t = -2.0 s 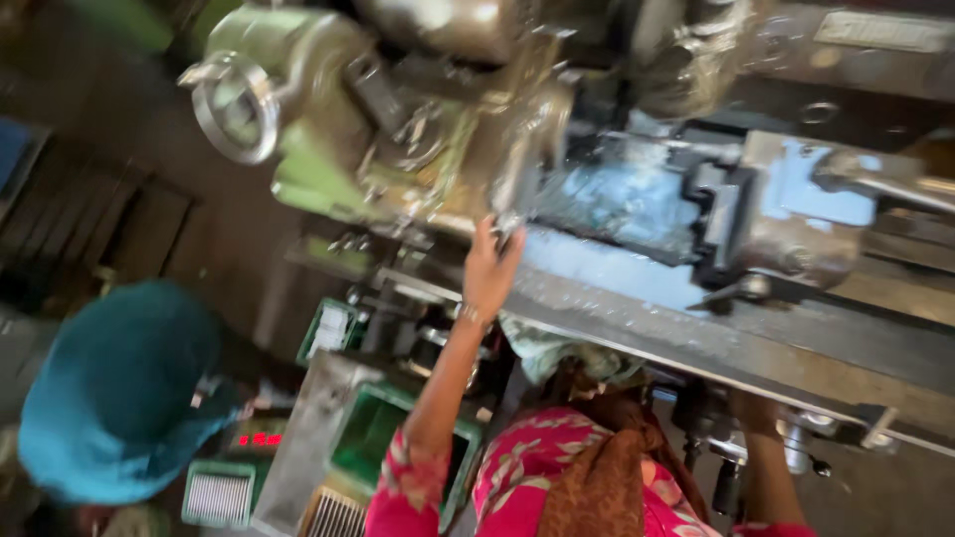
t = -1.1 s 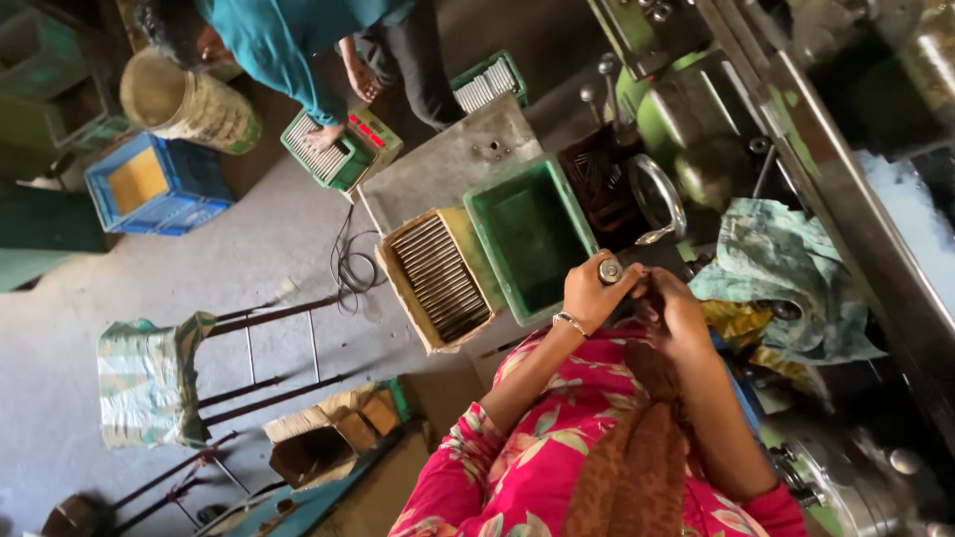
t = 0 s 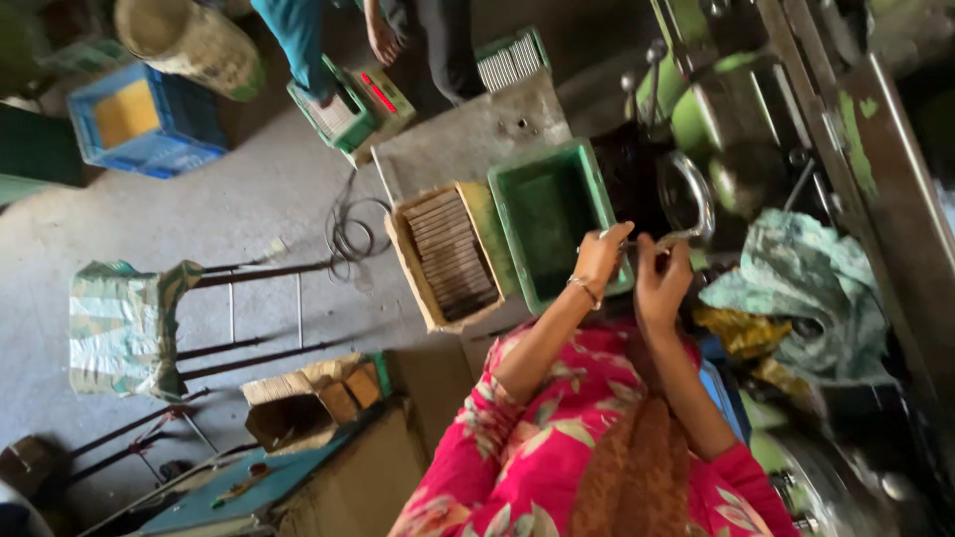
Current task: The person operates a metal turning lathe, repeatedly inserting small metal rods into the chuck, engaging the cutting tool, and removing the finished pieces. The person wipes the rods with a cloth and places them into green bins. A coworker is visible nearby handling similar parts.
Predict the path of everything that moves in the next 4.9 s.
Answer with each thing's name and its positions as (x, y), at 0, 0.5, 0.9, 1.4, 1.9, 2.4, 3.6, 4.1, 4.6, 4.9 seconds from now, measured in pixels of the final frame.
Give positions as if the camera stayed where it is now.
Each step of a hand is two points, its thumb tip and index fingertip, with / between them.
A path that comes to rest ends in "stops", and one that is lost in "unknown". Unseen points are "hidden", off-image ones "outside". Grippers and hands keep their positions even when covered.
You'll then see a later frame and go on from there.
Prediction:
steel rod: hidden hidden hidden hidden (450, 160) (371, 119) hidden (553, 233) (546, 216) (546, 216)
round metal driving dog: (630, 243) (762, 291) (758, 380) (754, 393) (740, 387) (752, 389) (744, 396) (734, 393) (731, 399) (729, 403)
left hand: (628, 221)/(620, 251) (464, 179)/(461, 169) (461, 177)/(467, 184) (499, 203)/(500, 198) (420, 164)/(423, 170) (343, 131)/(354, 134) (442, 169)/(441, 170) (534, 230)/(514, 211) (471, 295)/(464, 270) (473, 302)/(482, 277)
right hand: (649, 244)/(653, 251) (747, 277)/(754, 283) (778, 366)/(779, 376) (781, 387)/(786, 394) (766, 384)/(774, 394) (767, 383)/(776, 403) (754, 389)/(762, 405) (742, 382)/(754, 395) (734, 384)/(746, 398) (744, 384)/(756, 395)

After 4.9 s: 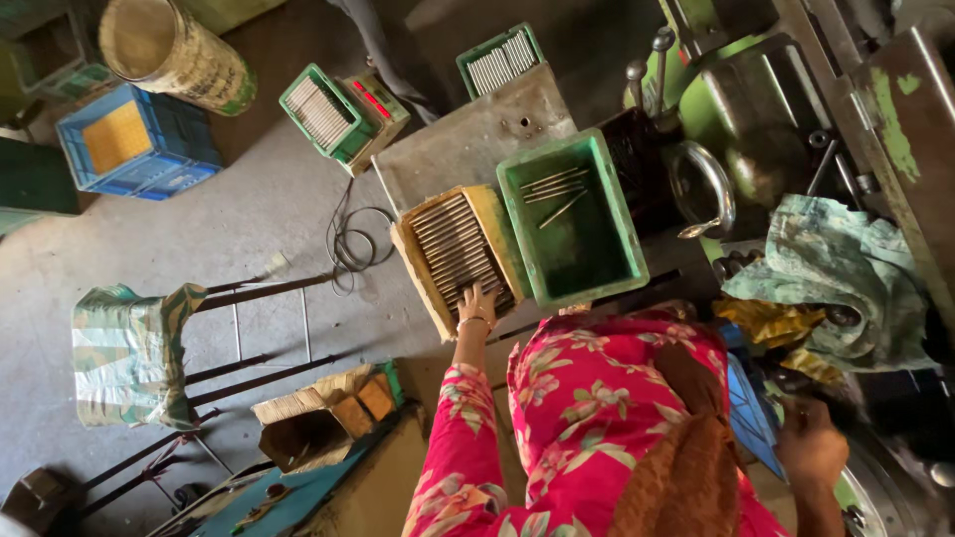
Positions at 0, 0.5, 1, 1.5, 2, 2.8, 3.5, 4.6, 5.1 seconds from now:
round metal driving dog: (770, 413) (765, 416) (741, 381) (779, 294) (835, 337) outside outside outside outside
left hand: (491, 310)/(499, 284) (503, 293)/(509, 288) (506, 266)/(502, 262) (757, 289)/(763, 293) (783, 305)/(764, 336) outside outside outside outside
right hand: (785, 393)/(798, 404) (775, 413)/(787, 416) (745, 379)/(755, 381) (803, 311)/(803, 316) (792, 353)/(816, 354) outside outside outside outside

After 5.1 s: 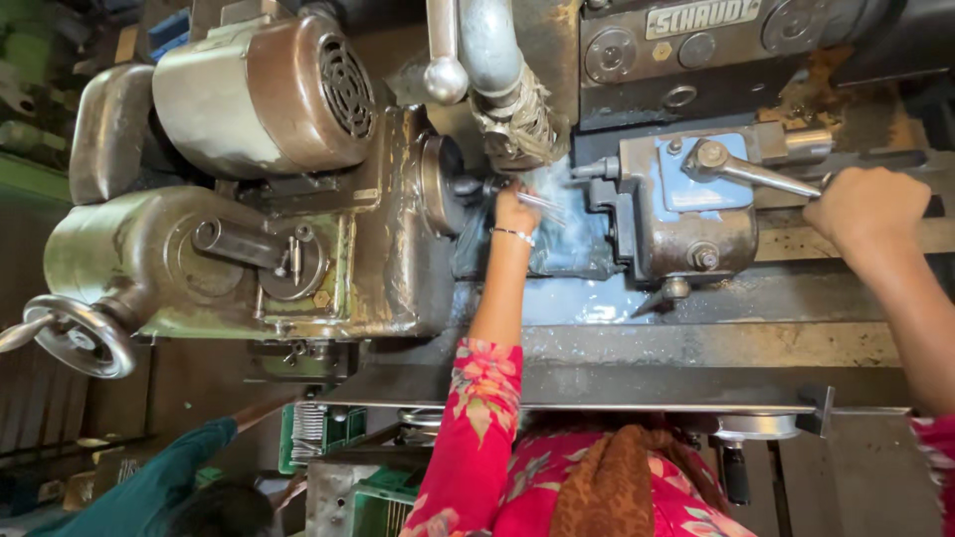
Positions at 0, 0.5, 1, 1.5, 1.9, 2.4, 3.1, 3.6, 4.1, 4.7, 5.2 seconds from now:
steel rod: (533, 200) (533, 203) (529, 201) (532, 201) (514, 234) (520, 378) (471, 486) outside outside outside outside
round metal driving dog: (489, 211) (488, 220) (482, 226) (483, 226) (475, 219) (493, 335) (443, 473) (407, 522) outside outside outside
metal snap gauge: (818, 410) (818, 410) (818, 410) (818, 410) (843, 418) (636, 406) (528, 488) (520, 522) outside outside outside
left hand: (521, 170)/(518, 170) (502, 190)/(503, 188) (500, 198)/(504, 192) (498, 196)/(503, 189) (488, 200)/(496, 206) (500, 339)/(527, 327) (428, 466)/(489, 441) (424, 502)/(457, 491) outside outside outside
right hand: (818, 211)/(849, 209) (835, 192)/(861, 190) (815, 200)/(846, 201) (834, 201)/(869, 185) (829, 417)/(851, 431) (631, 426)/(621, 411) (518, 503)/(506, 503) outside/(493, 536) outside outside outside

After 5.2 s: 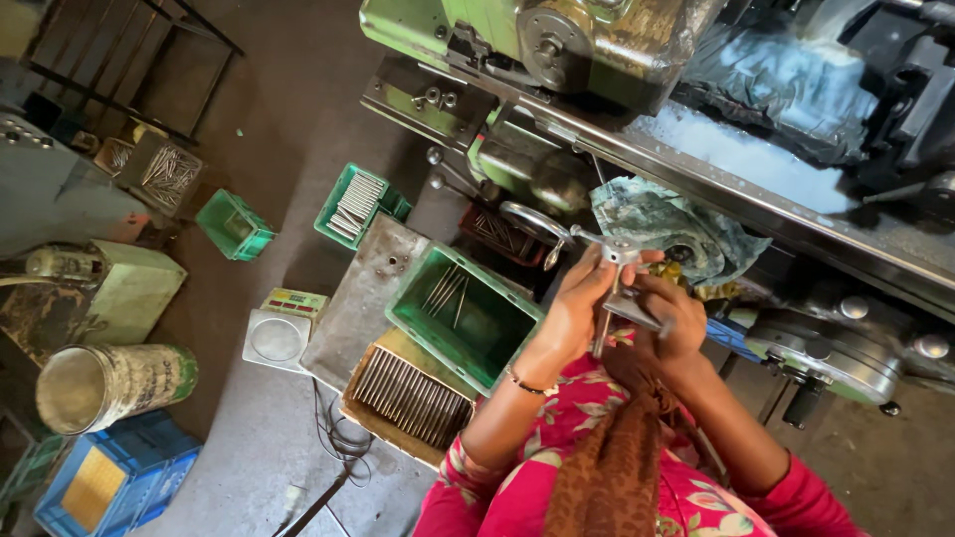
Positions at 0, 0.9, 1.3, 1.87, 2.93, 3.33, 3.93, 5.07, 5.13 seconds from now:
steel rod: (609, 303) (581, 297) (599, 300) (588, 297) (650, 314) (505, 247) (448, 347) (424, 358) (416, 363)
round metal driving dog: (621, 251) (592, 244) (598, 248) (594, 244) (660, 269) (506, 202) (448, 337) (424, 351) (416, 355)
metal snap gauge: (637, 313) (597, 346) (617, 347) (619, 319) (664, 332) outside hidden hidden hidden
left hand: (610, 259)/(631, 256) (579, 255)/(612, 253) (593, 259)/(618, 266) (582, 253)/(618, 248) (654, 273)/(653, 298) (511, 217)/(530, 228) (466, 326)/(461, 338) (442, 338)/(438, 352) (432, 343)/(432, 356)
right hand: (644, 306)/(644, 300) (606, 340)/(608, 329) (610, 344)/(624, 326) (638, 313)/(632, 299) (671, 330)/(674, 313) (953, 324)/(950, 324) (889, 309)/(893, 305) (803, 333)/(808, 322) (803, 334)/(812, 325)

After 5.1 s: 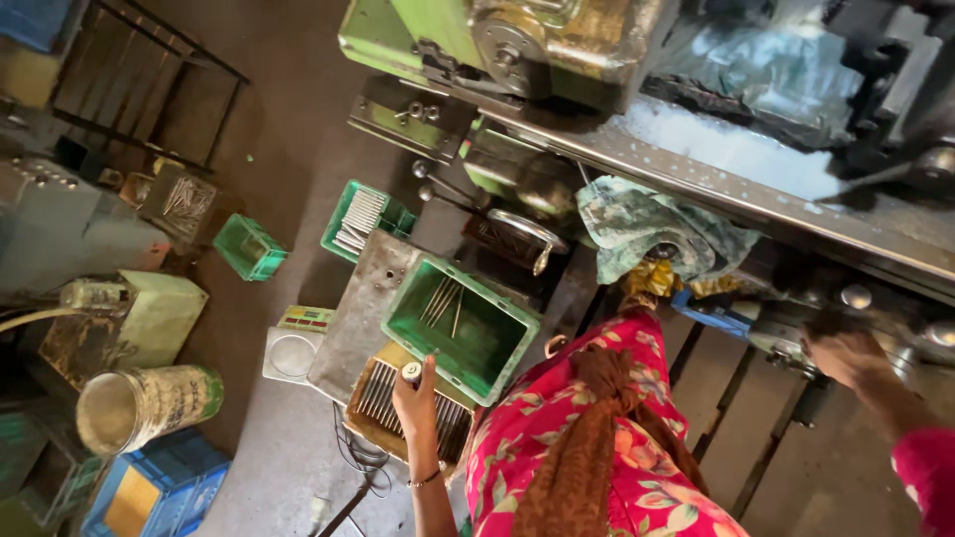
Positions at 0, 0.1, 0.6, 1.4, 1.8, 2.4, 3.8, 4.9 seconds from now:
steel rod: (412, 379) (405, 384) (416, 417) (424, 432) (441, 479) (437, 419) (468, 344) (471, 323)
round metal driving dog: (412, 371) (404, 377) (393, 400) (395, 415) (402, 476) (418, 418) (468, 357) (615, 294)
steel feed handwheel with black handle: (828, 343) (826, 342) (813, 344) (812, 346) (785, 327) (796, 349) (817, 347) (817, 347)
left hand: (429, 358)/(426, 371) (419, 364)/(421, 376) (405, 383)/(411, 397) (405, 400)/(411, 408) (407, 456)/(416, 464) (427, 402)/(434, 413) (458, 340)/(451, 358) (408, 366)/(402, 358)
right hand: (795, 338)/(800, 326) (795, 338)/(804, 329) (799, 351)/(814, 358) (789, 361)/(802, 369) (739, 318)/(751, 323) (731, 318)/(741, 321) (495, 322)/(506, 335) (634, 298)/(642, 301)

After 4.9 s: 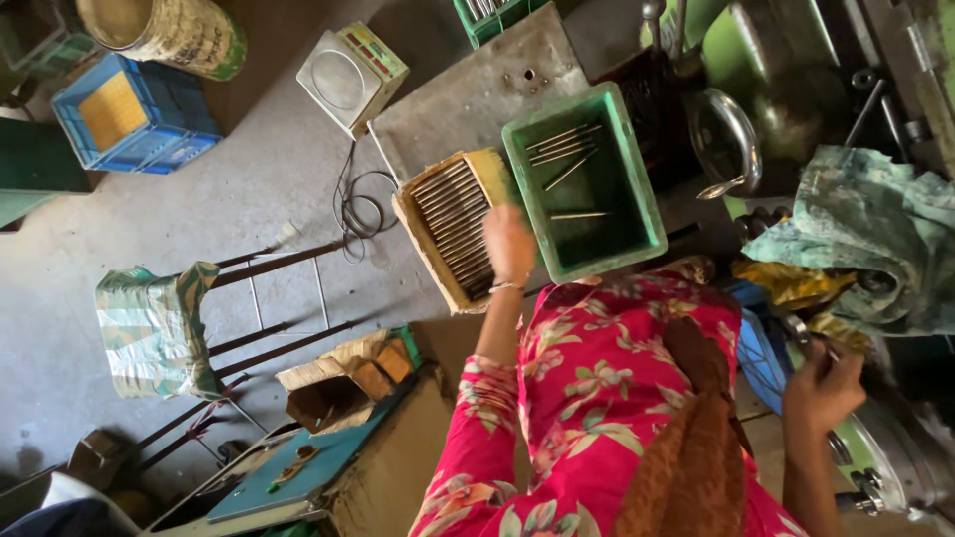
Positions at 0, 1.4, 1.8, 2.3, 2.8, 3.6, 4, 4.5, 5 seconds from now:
steel rod: hidden (495, 247) (733, 277) (836, 365) outside outside outside outside outside
round metal driving dog: (795, 325) (724, 329) (750, 266) (839, 353) outside outside outside outside outside
left hand: (518, 228)/(519, 216) (496, 244)/(504, 247) (736, 278)/(748, 273) (861, 372)/(858, 356) outside outside outside outside outside
right hand: (816, 345)/(820, 353) (737, 338)/(745, 333) (796, 294)/(796, 293) (861, 407)/(848, 396) outside/(921, 478) outside outside outside outside

